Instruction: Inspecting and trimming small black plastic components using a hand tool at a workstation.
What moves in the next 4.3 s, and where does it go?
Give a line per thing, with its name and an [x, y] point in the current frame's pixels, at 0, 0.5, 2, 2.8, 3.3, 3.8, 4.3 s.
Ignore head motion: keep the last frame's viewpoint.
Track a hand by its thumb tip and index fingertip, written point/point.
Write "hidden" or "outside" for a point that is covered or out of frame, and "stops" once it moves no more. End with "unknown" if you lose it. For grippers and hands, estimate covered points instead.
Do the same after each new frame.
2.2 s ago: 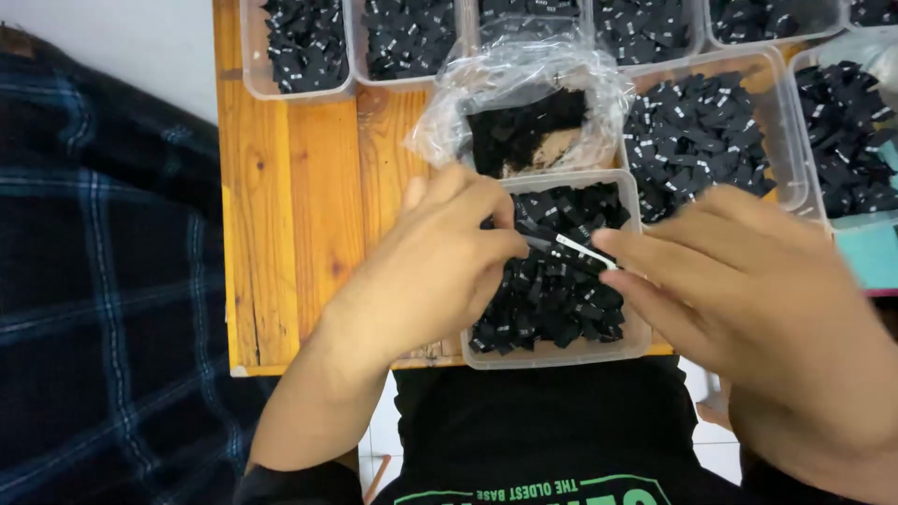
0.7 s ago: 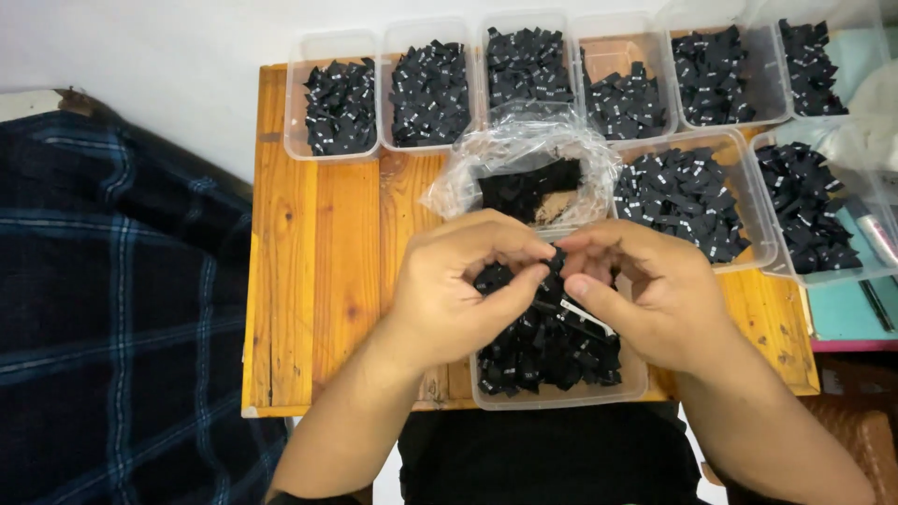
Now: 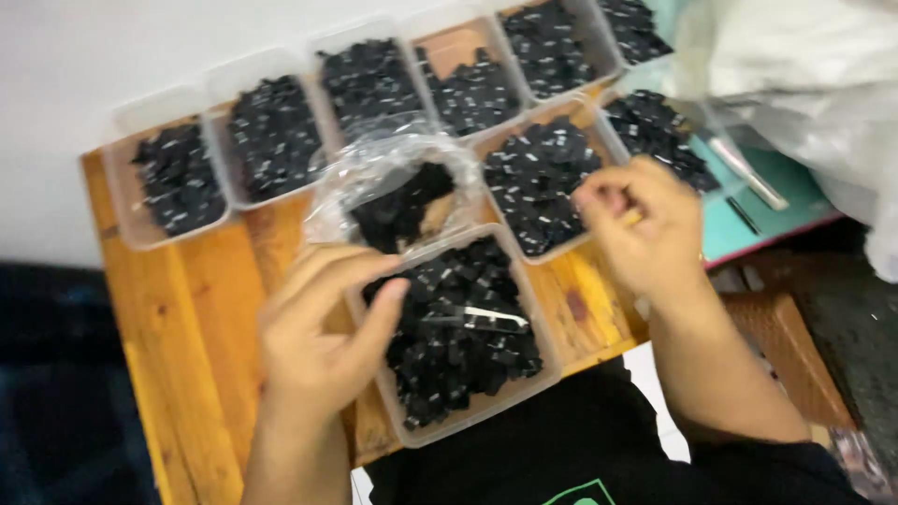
left hand: [403, 278]/[400, 263] [380, 258]/[393, 257] [352, 243]/[371, 239] [361, 242]/[379, 241] [362, 244]/[382, 240] [408, 284]/[411, 266] [408, 278]/[402, 262]
right hand: [582, 189]/[584, 195] [703, 164]/[700, 140] [488, 241]/[481, 228] [481, 322]/[468, 311] [429, 336]/[421, 313] [445, 286]/[447, 286] [462, 247]/[437, 245]

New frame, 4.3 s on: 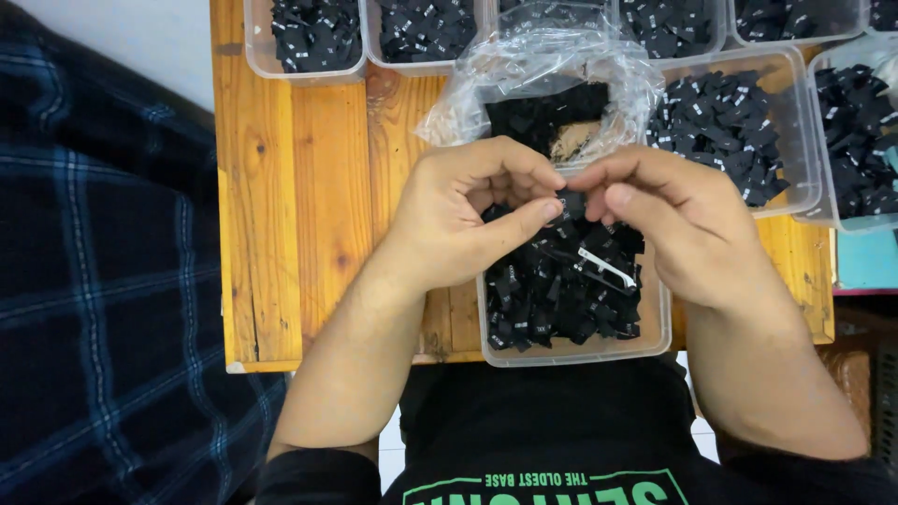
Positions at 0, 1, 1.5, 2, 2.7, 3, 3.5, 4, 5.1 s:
small black size label: [570, 202] [574, 192] [768, 90] hidden hidden hidden hidden hidden hidden
left hand: [558, 207]/[558, 186] [570, 205]/[566, 178] [534, 146]/[543, 141] [534, 151]/[540, 152] [524, 143]/[531, 144] [521, 140]/[525, 137] [519, 136]/[524, 128] [528, 134]/[563, 120] [538, 189]/[559, 191]
right hand: [611, 192]/[576, 184] [582, 200]/[583, 190] [779, 65]/[786, 72] outside [873, 248]/[883, 199] [849, 227]/[835, 193] [826, 225]/[842, 194] [684, 231]/[679, 216] [613, 214]/[605, 204]

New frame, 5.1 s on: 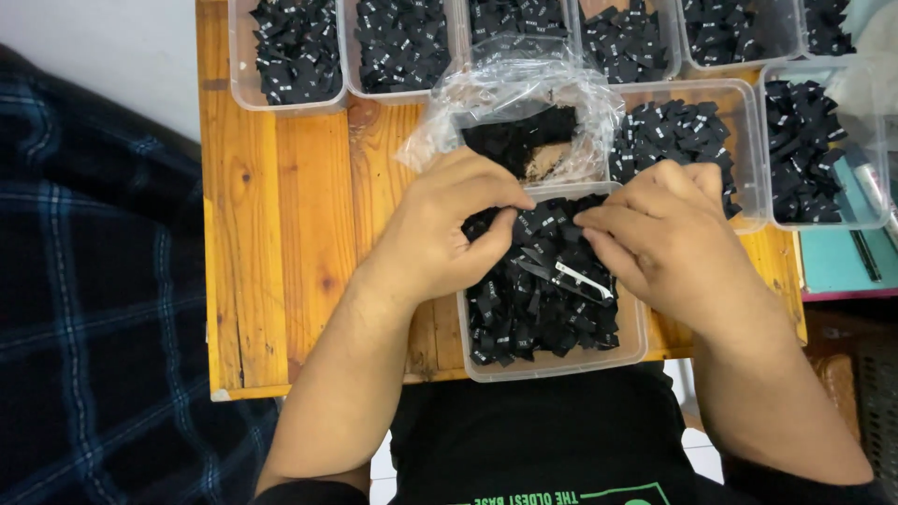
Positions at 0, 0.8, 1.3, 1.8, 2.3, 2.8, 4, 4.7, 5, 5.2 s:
metal thread snips: [568, 278] [568, 278] hidden hidden hidden hidden [545, 295] [570, 278] [570, 227] [579, 218]
small black size label: hidden [523, 208] [511, 198] [511, 196] [502, 184] [490, 161] [482, 161] [489, 161] stops
left hand: [512, 209]/[531, 210] [517, 214]/[517, 203] [508, 206]/[502, 192] [504, 202]/[502, 192] [496, 185]/[501, 186] [488, 175]/[480, 150] [481, 170]/[480, 152] [488, 167]/[486, 144] stops
right hand: [587, 230]/[578, 221] [541, 208]/[531, 197] [526, 225]/[545, 235] [536, 252]/[515, 223] [565, 291]/[567, 267] [561, 283]/[575, 284] [551, 315]/[534, 264] [557, 280]/[562, 281] [566, 239]/[566, 240] [574, 225]/[563, 223]

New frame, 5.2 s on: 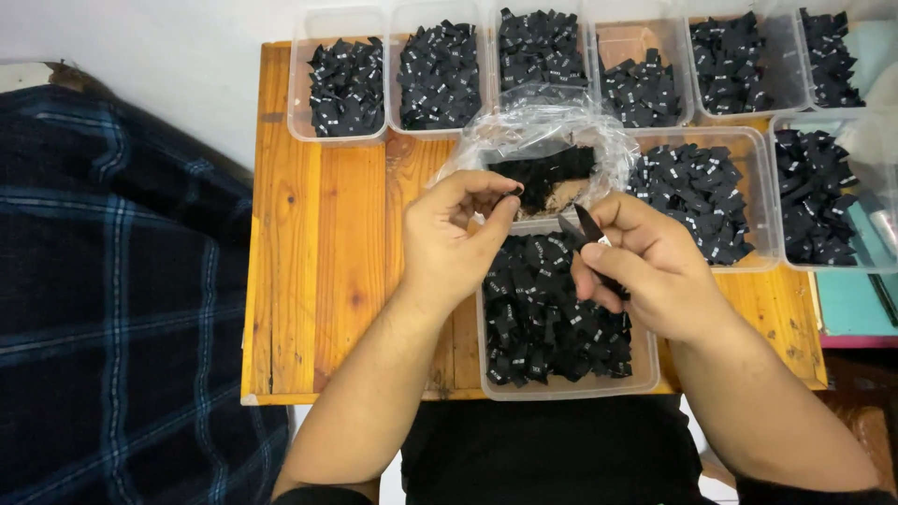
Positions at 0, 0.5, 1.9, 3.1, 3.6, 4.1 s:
metal thread snips: [595, 244] [585, 152] [577, 202] stops
small black size label: [516, 189] [554, 150] [542, 180] stops
left hand: [514, 195]/[513, 179] [546, 149]/[541, 137] [544, 185]/[530, 160] [537, 182]/[521, 158] stops
right hand: [591, 250]/[580, 249] [603, 161]/[579, 155] [573, 204]/[574, 184] stops

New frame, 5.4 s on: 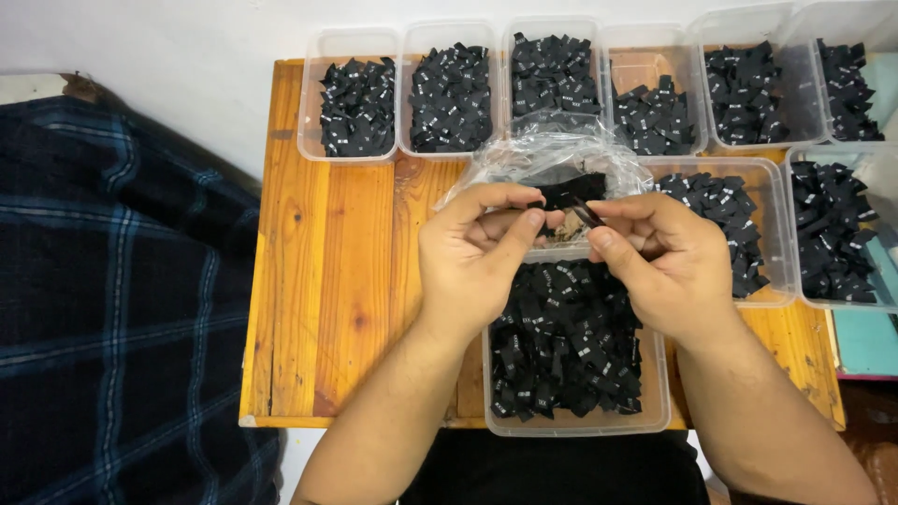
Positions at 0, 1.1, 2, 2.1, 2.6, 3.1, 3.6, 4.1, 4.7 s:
metal thread snips: [591, 219] [634, 233] [589, 234] [588, 236] [586, 239] [587, 243] [587, 243] [586, 243] [584, 237]
small black size label: [537, 206] [571, 222] [550, 216] [550, 216] [552, 219] [554, 221] [558, 226] [558, 223] [554, 219]
left hand: [538, 213]/[536, 195] [559, 228]/[553, 221] [546, 220]/[547, 206] [546, 221]/[547, 209] [554, 223]/[556, 210] [556, 225]/[559, 212] [560, 229]/[559, 216] stops
right hand: [601, 229]/[594, 208] [586, 228]/[590, 210] [597, 235]/[566, 233] [588, 236]/[565, 231] [580, 239]/[565, 237] [577, 239]/[565, 238] [577, 240]/[570, 244] [579, 238]/[569, 241] [585, 240]/[570, 239]

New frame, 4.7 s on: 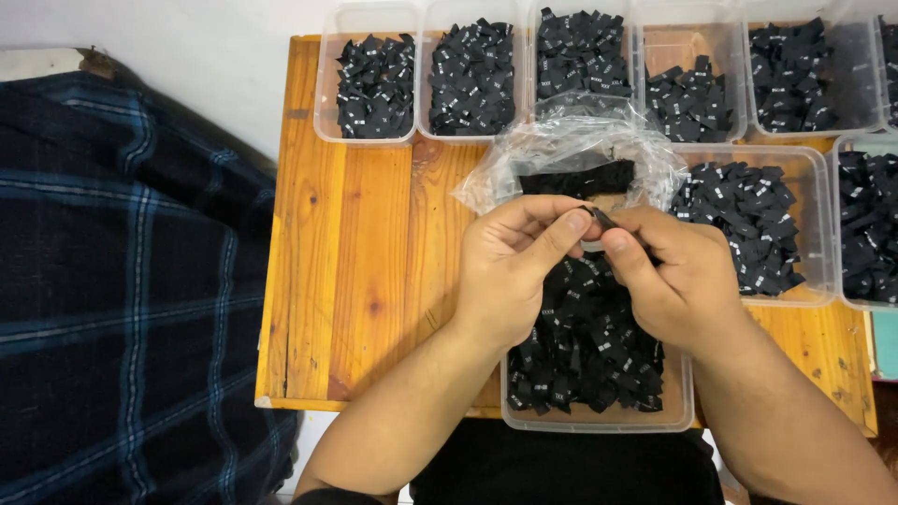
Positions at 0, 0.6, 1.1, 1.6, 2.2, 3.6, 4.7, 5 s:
metal thread snips: [613, 229] [614, 231] [618, 220] [653, 220] [699, 192] [684, 239] [682, 228] [685, 227]
small black size label: [584, 210] [586, 213] [586, 211] [592, 205] [642, 202] [597, 230] [616, 244] [614, 241]
left hand: [582, 220]/[587, 212] [583, 223]/[589, 212] [583, 220]/[590, 212] [583, 225]/[594, 193] [573, 218]/[577, 177] [591, 235]/[585, 193] [609, 258]/[608, 202] [604, 253]/[605, 201]
right hand: [614, 233]/[597, 230] [609, 237]/[595, 224] [625, 230]/[601, 230] [626, 229]/[616, 201] [659, 199]/[658, 202] [633, 230]/[628, 217] [630, 230]/[628, 231] [634, 227]/[629, 228]

